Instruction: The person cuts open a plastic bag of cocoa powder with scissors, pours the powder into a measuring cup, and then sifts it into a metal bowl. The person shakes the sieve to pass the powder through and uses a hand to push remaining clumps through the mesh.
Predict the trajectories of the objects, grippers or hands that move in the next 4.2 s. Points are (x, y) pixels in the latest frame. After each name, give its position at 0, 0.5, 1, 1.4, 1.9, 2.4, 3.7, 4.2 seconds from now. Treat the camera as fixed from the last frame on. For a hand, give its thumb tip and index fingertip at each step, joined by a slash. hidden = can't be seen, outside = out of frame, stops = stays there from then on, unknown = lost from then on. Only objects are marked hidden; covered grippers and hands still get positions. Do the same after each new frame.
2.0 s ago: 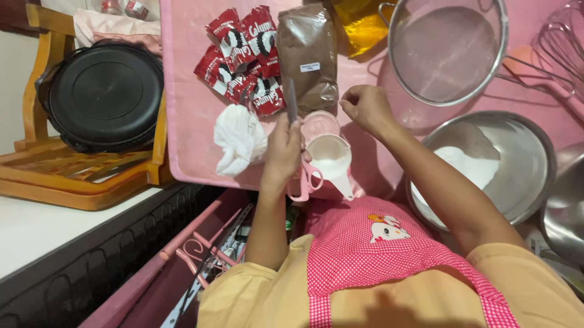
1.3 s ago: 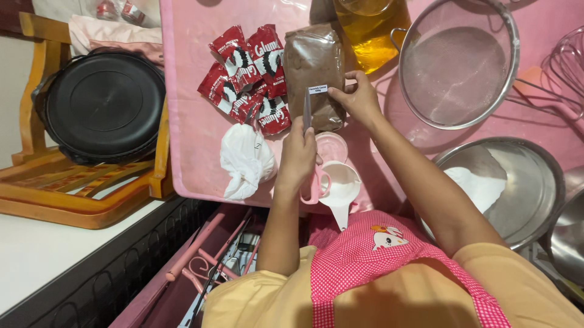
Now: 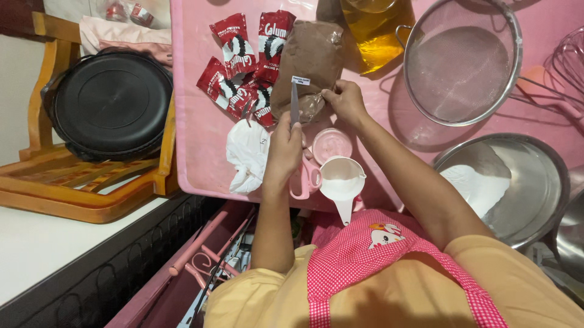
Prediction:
pink-handled scissors: (298, 144) (302, 156) (387, 177) (391, 142) (376, 135) (407, 191) (404, 222) (406, 223)
plastic bag of cocoa powder: (309, 70) (341, 72) (429, 137) (433, 173) (420, 187) (454, 215) (449, 269) (446, 273)
left hand: (296, 124)/(301, 114) (302, 137)/(310, 122) (389, 165)/(388, 136) (412, 121)/(390, 99) (391, 120)/(379, 114) (426, 181)/(418, 182) (416, 213)/(408, 213) (424, 212)/(416, 213)
right hand: (321, 91)/(327, 97) (356, 92)/(361, 91) (412, 140)/(419, 147) (405, 164)/(403, 162) (395, 173)/(401, 173) (406, 188)/(414, 181) (422, 216)/(421, 222) (423, 204)/(421, 209)

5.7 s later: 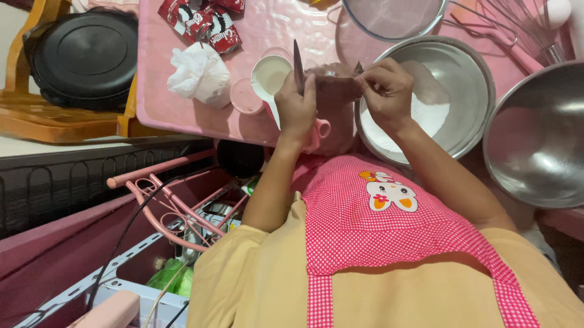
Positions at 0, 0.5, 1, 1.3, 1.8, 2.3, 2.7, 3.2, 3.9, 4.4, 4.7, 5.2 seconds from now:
pink-handled scissors: (303, 96) (309, 96) (303, 102) (316, 102) (320, 102) (321, 95) (318, 92) (317, 97) (346, 120) (415, 126) (432, 135) (410, 117)
left hand: (310, 75)/(311, 79) (318, 78)/(319, 84) (310, 79)/(306, 76) (333, 89)/(330, 88) (337, 91)/(334, 90) (335, 82)/(334, 81) (330, 79)/(331, 76) (332, 83)/(331, 80) (340, 100)/(357, 92) (411, 94)/(424, 94) (425, 101)/(436, 100) (345, 100)/(345, 95)
right hand: (355, 75)/(358, 81) (361, 82)/(365, 78) (354, 85)/(350, 74) (355, 89)/(355, 84) (362, 96)/(363, 82) (356, 90)/(358, 89) (350, 99)/(353, 99) (346, 92)/(346, 91) (363, 132)/(361, 131) (423, 141)/(416, 146) (458, 170)/(430, 148) (417, 153)/(415, 118)

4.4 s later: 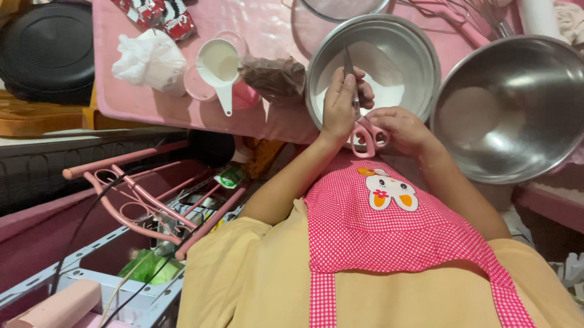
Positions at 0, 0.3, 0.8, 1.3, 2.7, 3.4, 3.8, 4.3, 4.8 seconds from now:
pink-handled scissors: (357, 108) (372, 116) (359, 100) (353, 100) (348, 90) (351, 90) (352, 90) (345, 88) (346, 88)
plastic bag of cocoa powder: (274, 78) (274, 78) (274, 80) (286, 88) (293, 92) stops
left hand: (350, 76)/(363, 75) (362, 81)/(374, 80) (284, 83)/(284, 77) (274, 78)/(277, 75) (289, 73)/(286, 68) stops
right hand: (370, 123)/(363, 128) (396, 150)/(372, 129) (366, 136)/(364, 101) (373, 129)/(367, 97) (376, 120)/(364, 90) (384, 124)/(369, 90) (387, 120)/(371, 87) (378, 116)/(362, 84) (382, 116)/(369, 96)

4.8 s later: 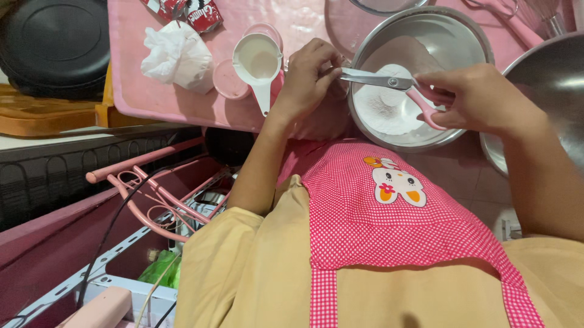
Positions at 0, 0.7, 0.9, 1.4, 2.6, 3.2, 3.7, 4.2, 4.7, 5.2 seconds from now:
pink-handled scissors: (398, 84) (403, 92) (402, 92) (392, 93) (394, 73) (375, 75) (376, 77) (385, 75) (363, 73) (352, 69)
plastic bag of cocoa powder: (335, 89) (332, 89) (332, 90) (332, 90) (329, 86) (325, 93) (326, 94) (322, 89) (327, 91) (327, 89)
left hand: (340, 71)/(338, 66) (342, 70)/(341, 67) (337, 72)/(338, 70) (336, 70)/(337, 72) (331, 73)/(337, 69) (334, 66)/(338, 70) (334, 67)/(338, 71) (308, 67)/(311, 68) (320, 74)/(319, 70) (318, 68)/(320, 69)
right hand: (437, 114)/(424, 92) (425, 116)/(421, 89) (432, 122)/(419, 90) (410, 114)/(405, 97) (416, 109)/(414, 64) (405, 107)/(392, 65) (407, 110)/(394, 67) (421, 104)/(405, 68) (405, 97)/(379, 63) (385, 95)/(365, 61)

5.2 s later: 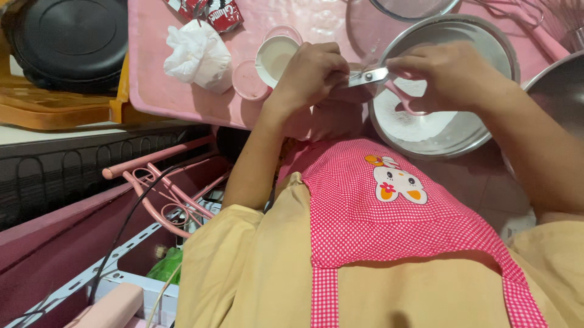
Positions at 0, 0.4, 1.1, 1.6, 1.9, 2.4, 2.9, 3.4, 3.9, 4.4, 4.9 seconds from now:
pink-handled scissors: (375, 76) (372, 72) (360, 73) (352, 71) (353, 72) (366, 42) outside outside outside (382, 14) (529, 109)
plastic bag of cocoa powder: (348, 94) (343, 91) (339, 92) (339, 92) (339, 90) (341, 80) stops
thin clear plastic strip: hidden hidden hidden hidden hidden (287, 34) (249, 22) (239, 21) (221, 1) stops
left hand: (343, 73)/(345, 75) (331, 72)/(330, 61) (321, 72)/(317, 72) (322, 72)/(317, 72) (323, 68)/(318, 68) (266, 49)/(264, 52) (240, 35)/(238, 37) (240, 29)/(236, 30) (247, 28)/(245, 24) (316, 59)/(316, 50) (437, 120)/(440, 110)
right hand: (408, 103)/(390, 68) (418, 92)/(392, 66) (402, 97)/(399, 78) (394, 97)/(383, 71) (400, 90)/(382, 75) (387, 81)/(419, 66) (361, 46)/outside (332, 36)/(320, 5) (335, 41)/(325, 11) (404, 78)/(405, 42) (503, 150)/(518, 127)

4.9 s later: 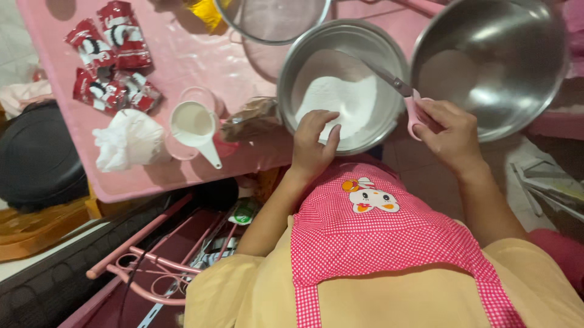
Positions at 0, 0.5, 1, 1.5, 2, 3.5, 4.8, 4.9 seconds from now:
pink-handled scissors: (403, 89) (482, 96) (483, 82) (507, 75) (472, 92) (444, 107) stops
white measuring cup: (193, 125) (193, 125) (193, 125) (193, 125) (193, 125) (193, 125) (241, 89) (270, 74)
left hand: (338, 125)/(337, 116) (390, 130)/(391, 120) (391, 131)/(394, 122) (399, 134)/(403, 125) (394, 134)/(397, 124) (247, 163)/(244, 157) (242, 148)/(210, 126) (248, 144)/(211, 119)
right hand: (417, 123)/(417, 99) (464, 127)/(472, 108) (469, 110)/(475, 96) (492, 103)/(499, 98) (459, 119)/(466, 105) (277, 156)/(276, 154) (277, 142)/(272, 139) (298, 134)/(293, 130)

